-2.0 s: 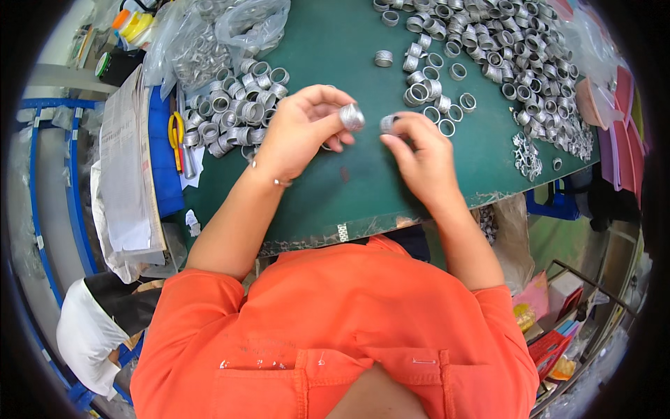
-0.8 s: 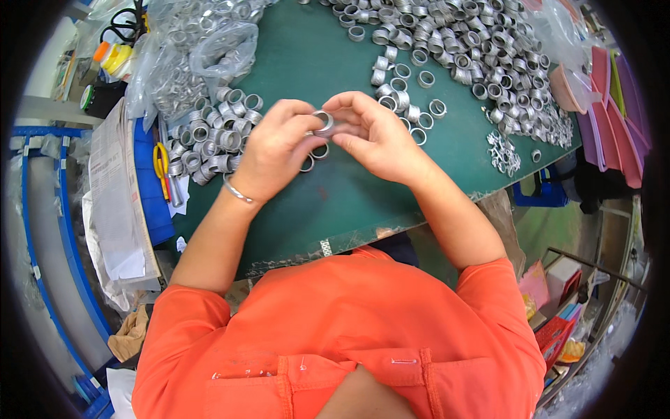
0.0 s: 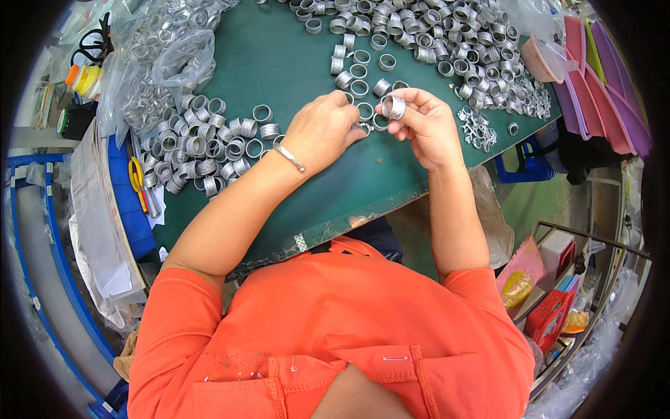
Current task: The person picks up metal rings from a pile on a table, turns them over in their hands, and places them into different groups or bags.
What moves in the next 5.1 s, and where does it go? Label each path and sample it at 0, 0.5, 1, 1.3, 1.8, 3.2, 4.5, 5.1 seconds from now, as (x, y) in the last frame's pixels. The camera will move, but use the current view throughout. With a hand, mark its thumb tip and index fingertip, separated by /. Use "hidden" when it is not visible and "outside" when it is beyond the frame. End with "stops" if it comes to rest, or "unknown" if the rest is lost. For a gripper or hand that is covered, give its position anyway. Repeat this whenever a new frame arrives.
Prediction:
silver metal ring: (393, 107) (377, 124) (364, 135) (357, 141) (401, 160) hidden hidden hidden
silver metal ring: (344, 110) (336, 134) (299, 148) (309, 143) (293, 149) (327, 144) hidden hidden
silver metal ring: (381, 122) (381, 122) (381, 122) (381, 122) (381, 122) (393, 142) hidden hidden
left hand: (357, 136)/(352, 125) (321, 138)/(336, 118) (304, 146)/(308, 137) (302, 143)/(307, 127) (288, 148)/(298, 130) (325, 137)/(339, 127) (258, 136)/(258, 130) (221, 166)/(216, 166)
right hand: (391, 105)/(388, 97) (377, 119)/(379, 107) (362, 129)/(364, 118) (360, 138)/(356, 126) (411, 161)/(403, 160) (412, 142)/(388, 125) (376, 105)/(382, 98) (378, 95)/(393, 81)

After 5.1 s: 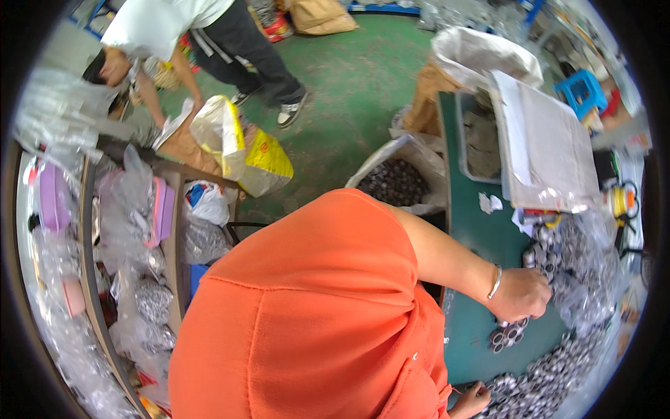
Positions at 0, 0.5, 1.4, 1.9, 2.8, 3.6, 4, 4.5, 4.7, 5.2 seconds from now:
yellow and white woven sack: (243, 147) (243, 147) (231, 139) (234, 140) (241, 162) stops
left hand: (521, 318)/(524, 317) (513, 285)/(514, 285) (260, 164)/(238, 162) (255, 145)/(229, 148) (287, 185)/(285, 185) (200, 157)/(200, 156) (216, 157)/(222, 163) (280, 188)/(279, 192) (285, 194)/(289, 197) (242, 175)/(233, 175)
right hand: (476, 383)/(476, 391) (490, 370)/(495, 383) (386, 212)/(383, 205) (405, 230)/(406, 226) (410, 233)/(411, 230) (409, 229)/(410, 227) (409, 231)/(410, 228) (412, 234)/(413, 231) stops

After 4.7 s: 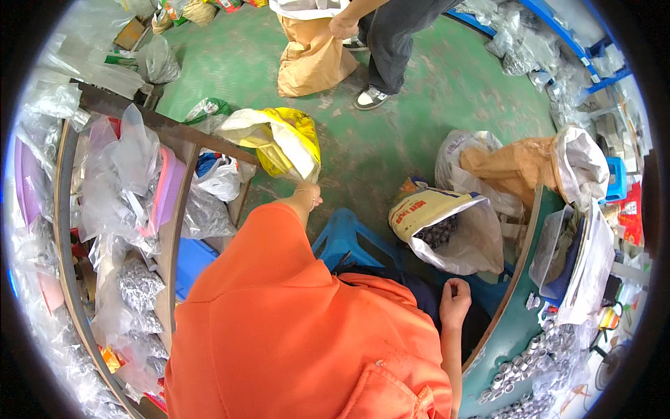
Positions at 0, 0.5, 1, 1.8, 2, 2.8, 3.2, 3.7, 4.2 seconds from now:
left hand: (314, 188)/(316, 191) (272, 154)/(258, 149) (321, 203)/(308, 202) (462, 400)/(465, 403) (457, 397)/(459, 398) (455, 405)/(455, 405) stops
right hand: (448, 285)/(450, 283) (450, 288)/(452, 286) (449, 290)/(451, 287) outside outside outside outside outside outside

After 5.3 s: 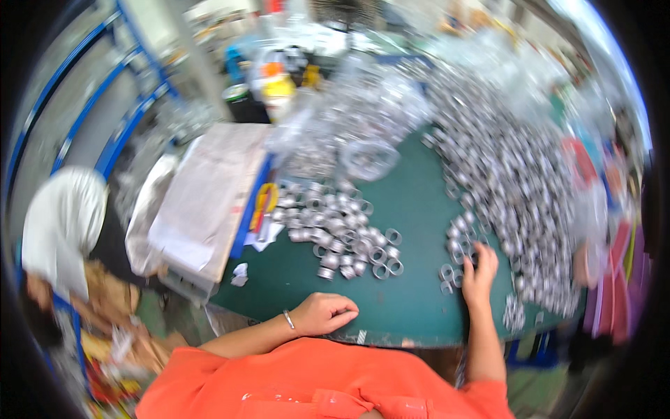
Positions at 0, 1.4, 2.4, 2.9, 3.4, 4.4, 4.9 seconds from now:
left hand: (352, 316)/(353, 312) (337, 311)/(335, 307) (334, 310)/(332, 308) (335, 308)/(333, 307) (336, 307)/(333, 305) (328, 310)/(327, 309) (314, 310)/(313, 308)
right hand: (466, 259)/(474, 244) (493, 234)/(499, 228) (492, 238)/(492, 244) (490, 235)/(491, 242) (512, 240)/(514, 232) (475, 346)/(478, 346) (507, 302)/(512, 296)

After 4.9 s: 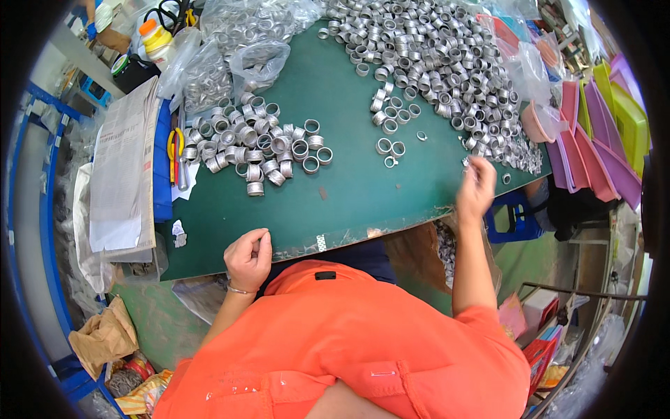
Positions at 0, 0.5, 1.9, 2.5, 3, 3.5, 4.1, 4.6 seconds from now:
left hand: (266, 234)/(264, 232) (261, 236)/(260, 232) (260, 234)/(259, 232) (260, 228)/(258, 226) (330, 131)/(332, 128) (342, 75)/(347, 60) (395, 75)/(400, 67) (406, 101)/(402, 93)
right hand: (467, 167)/(470, 160) (379, 120)/(383, 109) (415, 80)/(415, 76) (419, 74)/(417, 69) (478, 228)/(475, 220) (427, 105)/(425, 99) (483, 213)/(477, 205) (429, 138)/(439, 117)

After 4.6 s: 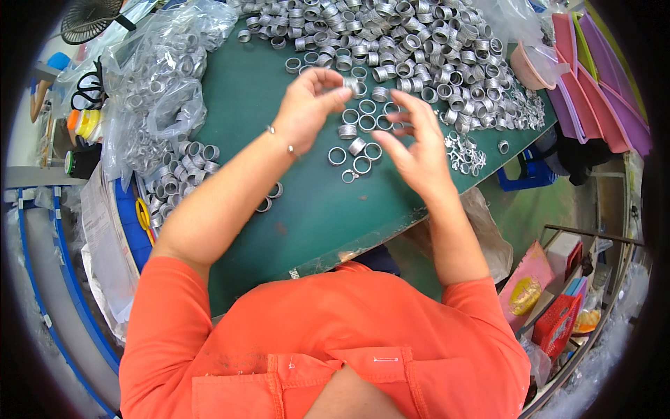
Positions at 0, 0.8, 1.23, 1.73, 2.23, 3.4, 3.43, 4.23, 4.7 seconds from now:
silver metal ring: hidden (321, 82) (320, 96) (333, 107) (343, 121) hidden hidden hidden hidden
silver metal ring: (337, 156) (337, 156) (337, 156) (337, 156) (337, 156) (337, 180) (337, 180) (348, 200) (263, 196)
silver metal ring: hidden hidden hidden hidden hidden (378, 158) (380, 159) (365, 175) (354, 185)
left hand: (349, 91)/(344, 81) (322, 82)/(321, 70) (322, 94)/(324, 88) (325, 98)/(326, 82) (333, 143)/(327, 112) (336, 190)/(337, 169) (335, 188)/(336, 168) (349, 213)/(339, 179) (261, 190)/(269, 180)
right hand: (387, 132)/(393, 102) (408, 117)/(403, 108) (367, 80)/(366, 75) (472, 220)/(477, 216) (394, 135)/(398, 127) (380, 170)/(382, 163) (382, 171)/(384, 164) (366, 197)/(367, 176) (356, 201)/(353, 188)

